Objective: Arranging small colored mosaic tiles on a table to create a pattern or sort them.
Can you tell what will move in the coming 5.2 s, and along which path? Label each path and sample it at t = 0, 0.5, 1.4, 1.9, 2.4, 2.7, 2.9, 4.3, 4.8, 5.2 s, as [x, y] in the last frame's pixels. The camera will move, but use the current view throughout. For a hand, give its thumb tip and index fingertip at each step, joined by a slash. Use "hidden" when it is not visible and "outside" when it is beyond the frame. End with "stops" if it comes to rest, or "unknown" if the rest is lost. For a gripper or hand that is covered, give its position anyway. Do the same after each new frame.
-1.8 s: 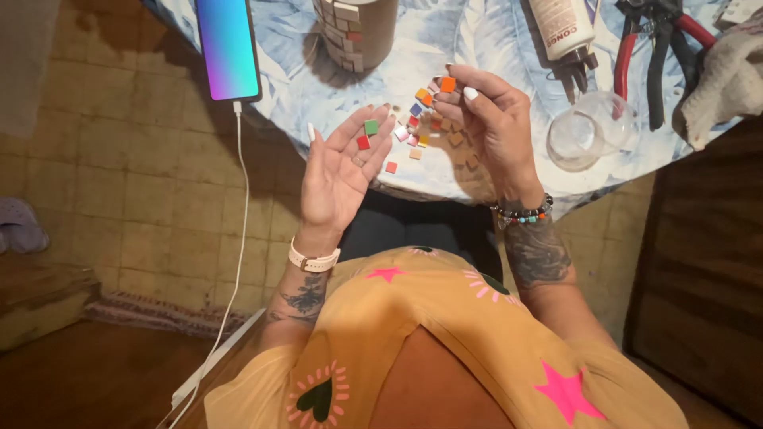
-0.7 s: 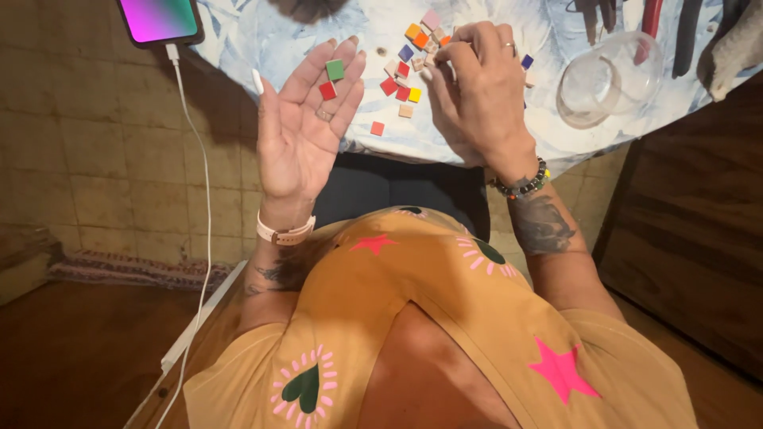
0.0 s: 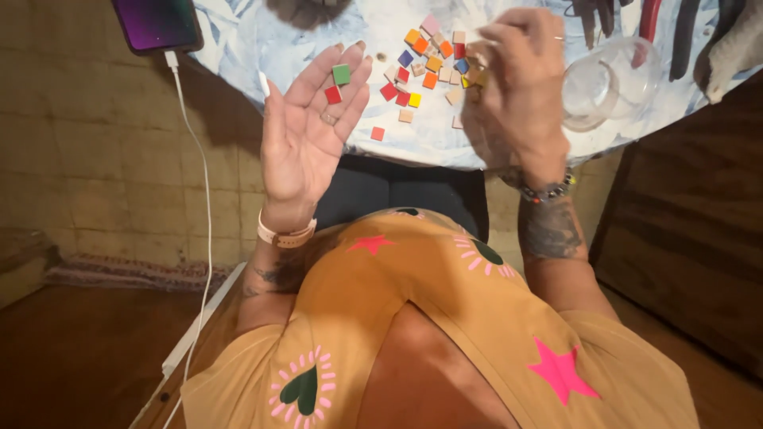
green and red mosaic tiles: [337, 85] [315, 80] [271, 75] [280, 83] [266, 90] [256, 92] [258, 98] [267, 91] stops
left hand: [269, 85]/[337, 51] [243, 86]/[315, 47] [196, 96]/[257, 43] [205, 101]/[268, 49] [190, 113]/[255, 59] [179, 115]/[247, 61] [182, 120]/[248, 68] [191, 108]/[258, 64] [191, 104]/[257, 59] [188, 104]/[259, 55]
right hand: [485, 41]/[486, 31] [537, 120]/[532, 109] [531, 119]/[526, 112] [457, 82]/[459, 61] [436, 64]/[434, 64] [448, 73]/[437, 58] [452, 67]/[440, 60] [394, 138]/[399, 128] [400, 134]/[410, 122] [408, 110]/[416, 103]

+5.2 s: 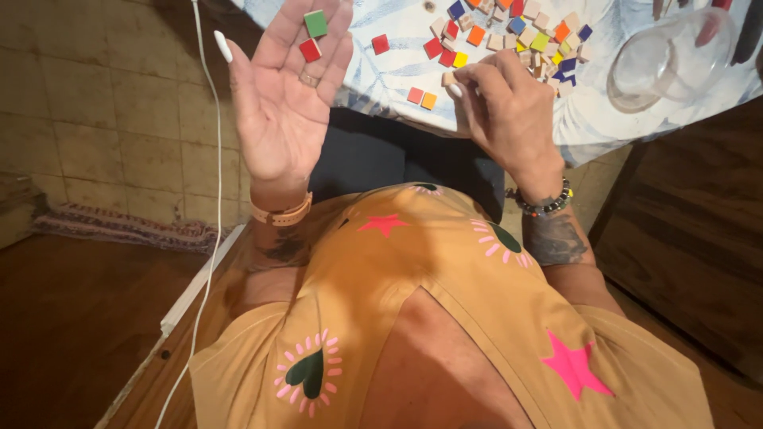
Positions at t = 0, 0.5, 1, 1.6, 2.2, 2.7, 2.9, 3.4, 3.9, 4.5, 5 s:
green and red mosaic tiles: [312, 37] [324, 32] [347, 31] [349, 35] [344, 33] [333, 33] [332, 32] [328, 39] [328, 40] [314, 45] [296, 53]
green mosaic tile: hidden hidden hidden hidden hidden hidden hidden [511, 55] [511, 70] [445, 104] [445, 104]
left hand: [226, 50]/outside [243, 44]/outside [269, 36]/outside [271, 40]/outside [263, 37]/outside [252, 39]/outside [251, 41]/outside [247, 47]/outside [245, 47]/outside [230, 59]/[300, 7] [210, 76]/[281, 17]
right hand: [454, 79]/[464, 73] [596, 71]/[591, 79] [587, 108]/[586, 113] [508, 81]/[523, 83] [604, 73]/[604, 67] [520, 68]/[536, 54] [521, 66]/[528, 54] [534, 47]/[536, 47] [524, 49]/[531, 77] [467, 91]/[462, 78] [534, 107]/[533, 107]

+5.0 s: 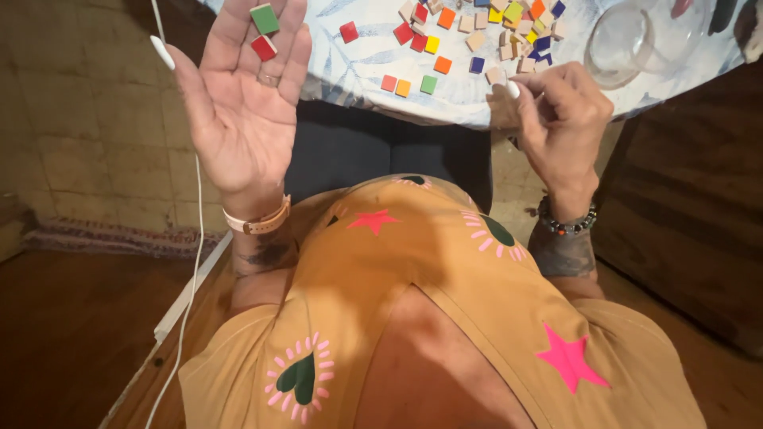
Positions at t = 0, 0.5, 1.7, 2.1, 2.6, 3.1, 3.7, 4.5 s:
green and red mosaic tiles: [265, 33] [323, 44] hidden hidden hidden hidden hidden hidden
left hand: [172, 60]/outside [233, 59]/outside [319, 60]/outside [288, 111]/[307, 36] [287, 110]/[305, 50] [283, 106]/[291, 46] [302, 106]/[326, 59] [311, 107]/[333, 61]
right hand: [519, 81]/[518, 81] [536, 117]/[534, 119] [560, 109]/[588, 81] [586, 86]/[596, 68] [581, 67]/[578, 47] [552, 60]/[548, 42] [460, 7]/outside outside

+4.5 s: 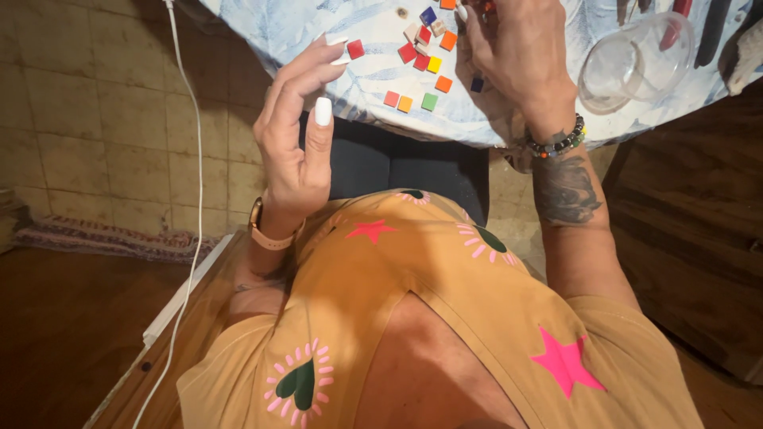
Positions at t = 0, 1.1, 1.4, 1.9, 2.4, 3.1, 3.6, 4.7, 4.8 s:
purple mosaic tile: hidden hidden hidden hidden [440, 35] [440, 35] [440, 35] [404, 22] [408, 37]
left hand: [320, 112]/[343, 71] [338, 101]/[355, 65] [372, 65]/[381, 46] [402, 41]/[409, 25] [415, 39]/[397, 19] [376, 23]/outside [438, 154]/[452, 164] [440, 169]/[429, 183] [421, 150]/[413, 155]
right hand: [471, 9]/outside outside/[551, 8] [429, 52]/[445, 39] [446, 31]/[464, 35] [551, 61]/[551, 70] [525, 77]/[526, 85] [497, 52]/[496, 42] [419, 29]/[409, 23] unknown

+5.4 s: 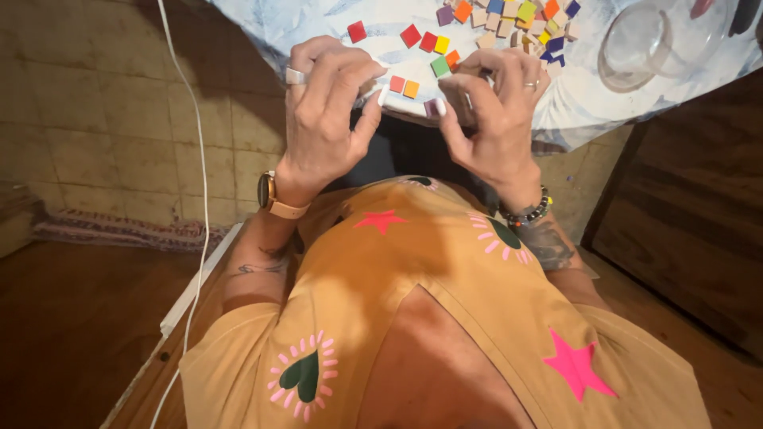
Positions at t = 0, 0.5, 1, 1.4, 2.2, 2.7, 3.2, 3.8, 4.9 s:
light orange mosaic tile: [411, 88] [411, 88] [408, 89] [443, 99] [437, 96] stops
purple mosaic tile: [432, 108] [425, 95] [423, 94] [423, 94] [406, 89] stops
left hand: [376, 81]/[376, 68] [364, 82]/[365, 69] [357, 82]/[360, 69] [362, 81]/[363, 68] [353, 81]/[357, 69] [345, 76]/[346, 61] [342, 76]/[346, 63] [339, 74]/[343, 62] [349, 75]/[353, 61]
right hand: [441, 100]/[448, 83] [434, 98]/[439, 88] [409, 91]/[419, 79] [444, 102]/[458, 90] [405, 92]/[421, 84] [400, 102]/[426, 84] [414, 97]/[429, 87] [410, 89]/[417, 80] [448, 110]/[458, 90]

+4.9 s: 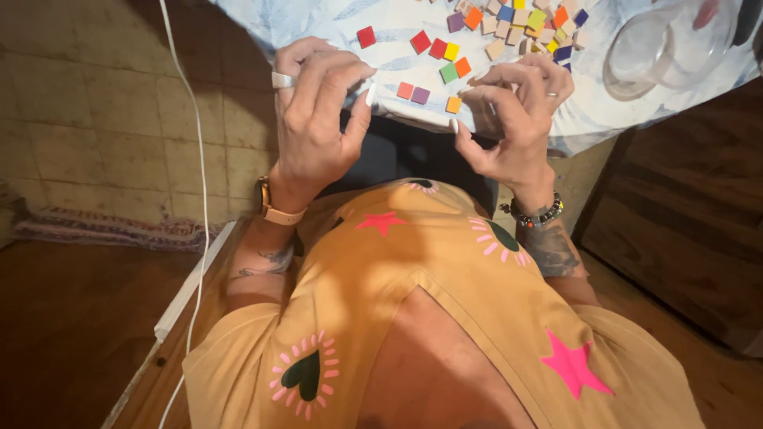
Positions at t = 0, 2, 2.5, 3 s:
left hand: [364, 84]/[369, 69] outside unknown
right hand: [459, 118]/[469, 97] [570, 100]/[570, 117] [600, 82]/[609, 85] [577, 87]/[566, 74]

